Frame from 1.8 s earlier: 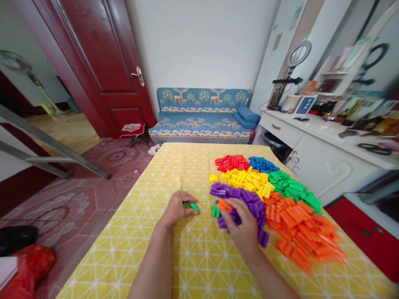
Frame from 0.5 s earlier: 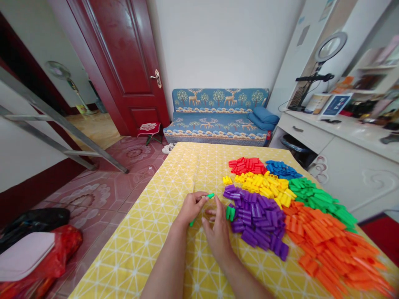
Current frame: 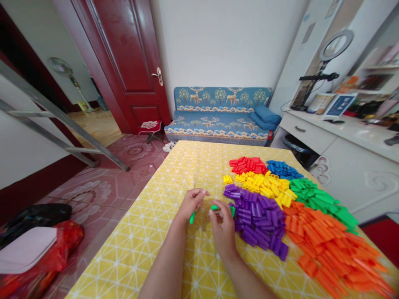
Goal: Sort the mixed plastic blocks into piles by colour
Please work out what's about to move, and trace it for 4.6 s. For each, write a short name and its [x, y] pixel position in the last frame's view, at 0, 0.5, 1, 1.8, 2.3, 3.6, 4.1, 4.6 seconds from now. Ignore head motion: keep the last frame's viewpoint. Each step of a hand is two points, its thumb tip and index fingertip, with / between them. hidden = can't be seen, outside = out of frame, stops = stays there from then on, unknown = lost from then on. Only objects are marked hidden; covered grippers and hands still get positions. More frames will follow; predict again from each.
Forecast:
single green plastic block: [215, 208] [218, 212] [226, 217] hidden hidden hidden hidden hidden
single green plastic block: [192, 218] [190, 209] [193, 204] stops
wide green plastic block: [233, 211] [233, 211] [224, 215] [213, 222] [212, 229] hidden hidden hidden
left hand: [207, 191]/[209, 196] [184, 187]/[190, 186] [182, 188]/[189, 180] stops
right hand: [212, 211]/[211, 203] [216, 214]/[213, 206] [224, 218]/[217, 211] [215, 226]/[208, 215] [208, 232]/[208, 225] unknown

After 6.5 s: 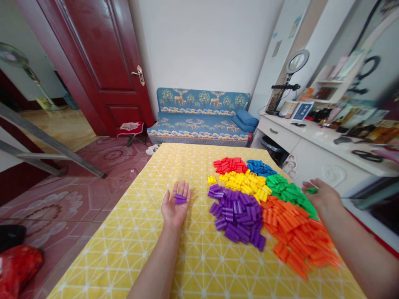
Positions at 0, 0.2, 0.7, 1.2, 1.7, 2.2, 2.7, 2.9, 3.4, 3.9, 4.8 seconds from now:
two purple plastic blocks: [180, 199] [181, 199] [180, 198] [182, 198] [185, 200] [192, 198] [207, 203] hidden hidden hidden hidden
pile of coloured plastic blocks: [261, 199] [261, 199] [261, 199] [261, 199] [261, 199] [261, 199] [261, 199] [261, 199] [261, 199] [261, 199] [245, 209]
left hand: [170, 190]/[176, 183] [170, 190]/[176, 183] [170, 190]/[176, 183] [171, 189]/[178, 182] [175, 187]/[183, 179] [183, 188]/[192, 180] [198, 197]/[208, 191] [197, 195]/[205, 187] [198, 194]/[204, 186] [202, 196]/[203, 188] [212, 201]/[208, 186]
right hand: [312, 182]/[313, 181] [321, 181]/[316, 182] [315, 175]/[300, 177] [310, 173]/[299, 173] [195, 206]/[189, 191] [191, 205]/[187, 201] [209, 204]/[201, 198] [224, 204]/[219, 199] [228, 209]/[225, 203] [326, 193]/[316, 189] [249, 183]/[244, 177]

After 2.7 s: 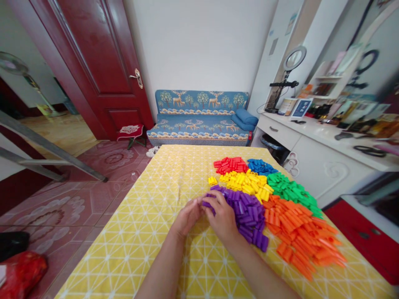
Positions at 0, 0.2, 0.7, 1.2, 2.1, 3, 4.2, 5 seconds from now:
pile of coloured plastic blocks: [263, 199] [263, 199] [263, 199] [263, 199] [246, 208] [237, 213] [221, 193] [215, 197]
left hand: [198, 198]/[208, 192] [198, 196]/[206, 188] [199, 196]/[204, 187] [202, 197]/[204, 189] [213, 202]/[209, 187] [190, 192]/[191, 186] [188, 190]/[189, 185] unknown
right hand: [209, 205]/[202, 200] [225, 205]/[220, 200] [229, 210]/[226, 204] [328, 191]/[318, 187] [250, 183]/[245, 177] [291, 289]/[297, 253] [266, 157]/[260, 160] [225, 174]/[213, 170]

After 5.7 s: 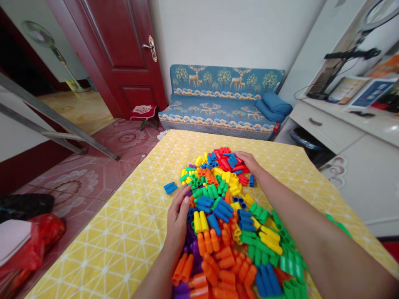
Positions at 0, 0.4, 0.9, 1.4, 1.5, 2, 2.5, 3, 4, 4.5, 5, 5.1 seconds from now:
pile of coloured plastic blocks: [221, 218] [222, 232] [222, 232] [222, 232] [222, 233] [219, 224] [217, 235] [216, 228] [219, 220] [222, 233] [221, 258] [221, 258]
left hand: [188, 197]/[191, 187] [187, 197]/[189, 185] [193, 195]/[189, 179] [225, 204]/[224, 184] [227, 209]/[228, 191] [225, 156]/[220, 148] [225, 175]/[228, 169] [205, 159]/[201, 152] [235, 160]/[234, 149] [231, 177]/[231, 173] outside/[173, 287] outside
right hand: [235, 152]/[231, 154] [232, 203]/[218, 184] [298, 250]/[306, 220] [264, 196]/[245, 183] [275, 192]/[246, 188] [279, 186]/[256, 188] [279, 186]/[255, 188] [279, 187]/[255, 188] [277, 187]/[254, 187] [276, 186]/[255, 187] [294, 241]/[285, 215] outside/[298, 276]

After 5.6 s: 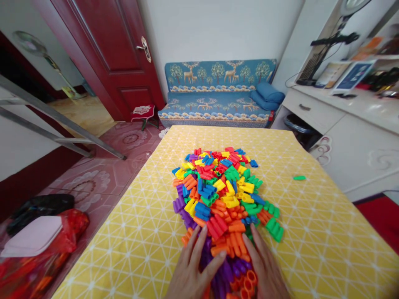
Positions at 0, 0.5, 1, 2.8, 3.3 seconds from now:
pile of coloured plastic blocks: [221, 203] [222, 193] [219, 195] [213, 204] [209, 199]
left hand: [215, 285]/[223, 253] [224, 216]/[222, 177] [180, 174]/[176, 163] [201, 266]/[213, 252] [193, 192]/[187, 171]
right hand: [236, 284]/[246, 239] [225, 206]/[237, 171] [263, 180]/[266, 170] unknown

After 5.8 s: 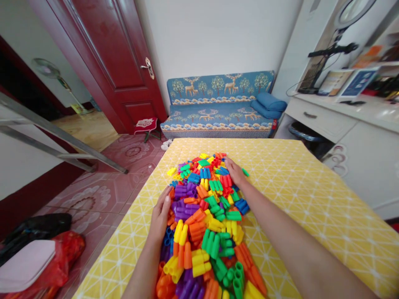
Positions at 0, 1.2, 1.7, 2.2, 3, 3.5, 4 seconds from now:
pile of coloured plastic blocks: [203, 220] [200, 232] [197, 229] [199, 227] [201, 236] [197, 227] [203, 227]
single green plastic block: [246, 173] [244, 181] hidden hidden hidden hidden hidden
right hand: [226, 161]/[224, 157] [223, 298]/[233, 254] [223, 176]/[220, 167] [219, 184]/[219, 172] [252, 214]/[243, 204] [266, 212]/[250, 202] [266, 210]/[250, 203]

